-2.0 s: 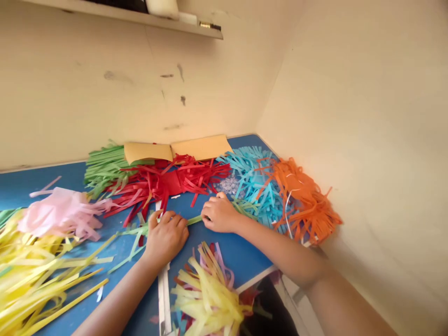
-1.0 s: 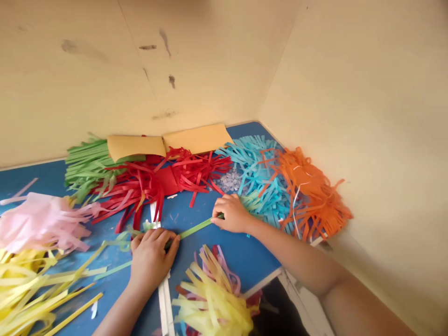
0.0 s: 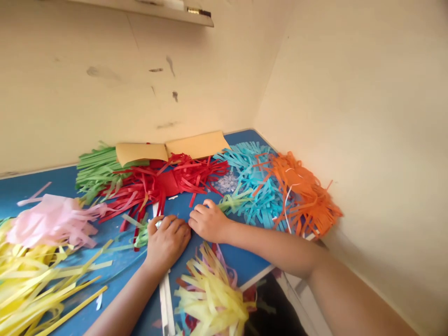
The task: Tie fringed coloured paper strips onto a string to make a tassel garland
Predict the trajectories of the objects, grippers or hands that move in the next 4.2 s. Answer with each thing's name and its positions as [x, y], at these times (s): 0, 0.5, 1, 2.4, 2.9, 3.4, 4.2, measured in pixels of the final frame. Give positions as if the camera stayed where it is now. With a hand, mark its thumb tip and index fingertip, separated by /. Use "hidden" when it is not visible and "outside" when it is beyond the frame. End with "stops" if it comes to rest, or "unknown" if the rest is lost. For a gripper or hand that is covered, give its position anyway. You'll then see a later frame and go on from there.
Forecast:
green paper tassel: [190, 223] [193, 228] [195, 227] outside outside [214, 328] [196, 312]
left hand: [188, 227]/[188, 228] [177, 235]/[179, 235] [182, 230]/[178, 234] [210, 328]/[212, 309] [204, 312]/[205, 298] unknown
right hand: [193, 223]/[195, 223] [205, 222]/[208, 222] [207, 221]/[208, 218] [215, 328]/[216, 296] [209, 301]/[213, 291] [223, 193]/[220, 193] [205, 277]/[202, 274]

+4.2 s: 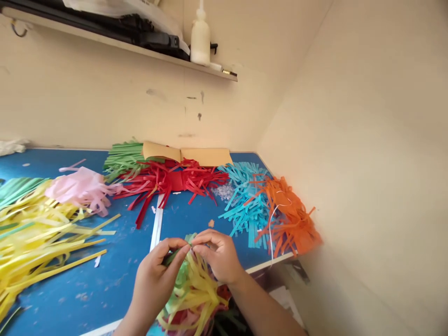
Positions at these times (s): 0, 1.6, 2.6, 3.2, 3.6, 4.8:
green paper tassel: [180, 270] [188, 247] hidden hidden [174, 303] [174, 300]
multicoloured tassel garland: [196, 299] [196, 299] [196, 299] [196, 299] [196, 299] [201, 327]
white string: [270, 229] [270, 229] [272, 236] [270, 234] [240, 255] [402, 268]
left hand: [190, 246]/[186, 249] [198, 267]/[205, 267] unknown
right hand: [192, 247]/[190, 245] [208, 257]/[208, 265] [276, 195]/[272, 195] [295, 182]/[288, 184] [198, 273]/[198, 280] unknown

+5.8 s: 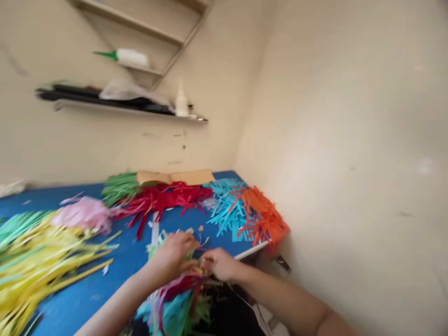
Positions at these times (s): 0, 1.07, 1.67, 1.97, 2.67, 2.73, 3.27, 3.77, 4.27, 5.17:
green paper tassel: [161, 245] [236, 246] [256, 267] [252, 271] [233, 275] [237, 276] [254, 256] [243, 243] [243, 249] [192, 217]
multicoloured tassel garland: [176, 297] [193, 269] [223, 281] [222, 281] [202, 286] [203, 286] [216, 254] [209, 244] [212, 255] [181, 239]
white string: [253, 308] [104, 263] [220, 248] [261, 243] [242, 253] [270, 237] [228, 220] [191, 220] [211, 217] hidden
left hand: [191, 256]/[193, 249] [64, 265]/[76, 256] [228, 238]/[219, 244] [230, 240]/[228, 243] [227, 249]/[219, 257] [226, 249]/[218, 257] [201, 220]/[198, 220] [197, 223]/[192, 223] [197, 209]/[191, 214] [202, 262]/[202, 245]
right hand: [197, 260]/[195, 265] [228, 225]/[232, 230] [213, 232]/[220, 240] [233, 227]/[232, 227] [247, 230]/[237, 224] [236, 244]/[223, 234] [234, 225]/[232, 225] [233, 220]/[230, 225] [223, 216]/[230, 219] [201, 223]/[199, 234]

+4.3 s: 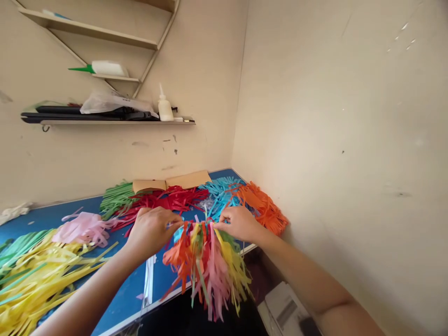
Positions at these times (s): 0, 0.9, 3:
green paper tassel: [234, 254] [183, 224] [175, 235]
multicoloured tassel garland: [206, 261] [177, 245] [167, 270]
white string: [199, 223] hidden [231, 301]
left hand: [184, 216]/[180, 222] [196, 271]/[196, 252] [168, 261]/[180, 248]
right hand: [212, 221]/[220, 224] [191, 230]/[191, 241] [206, 260]/[203, 231]

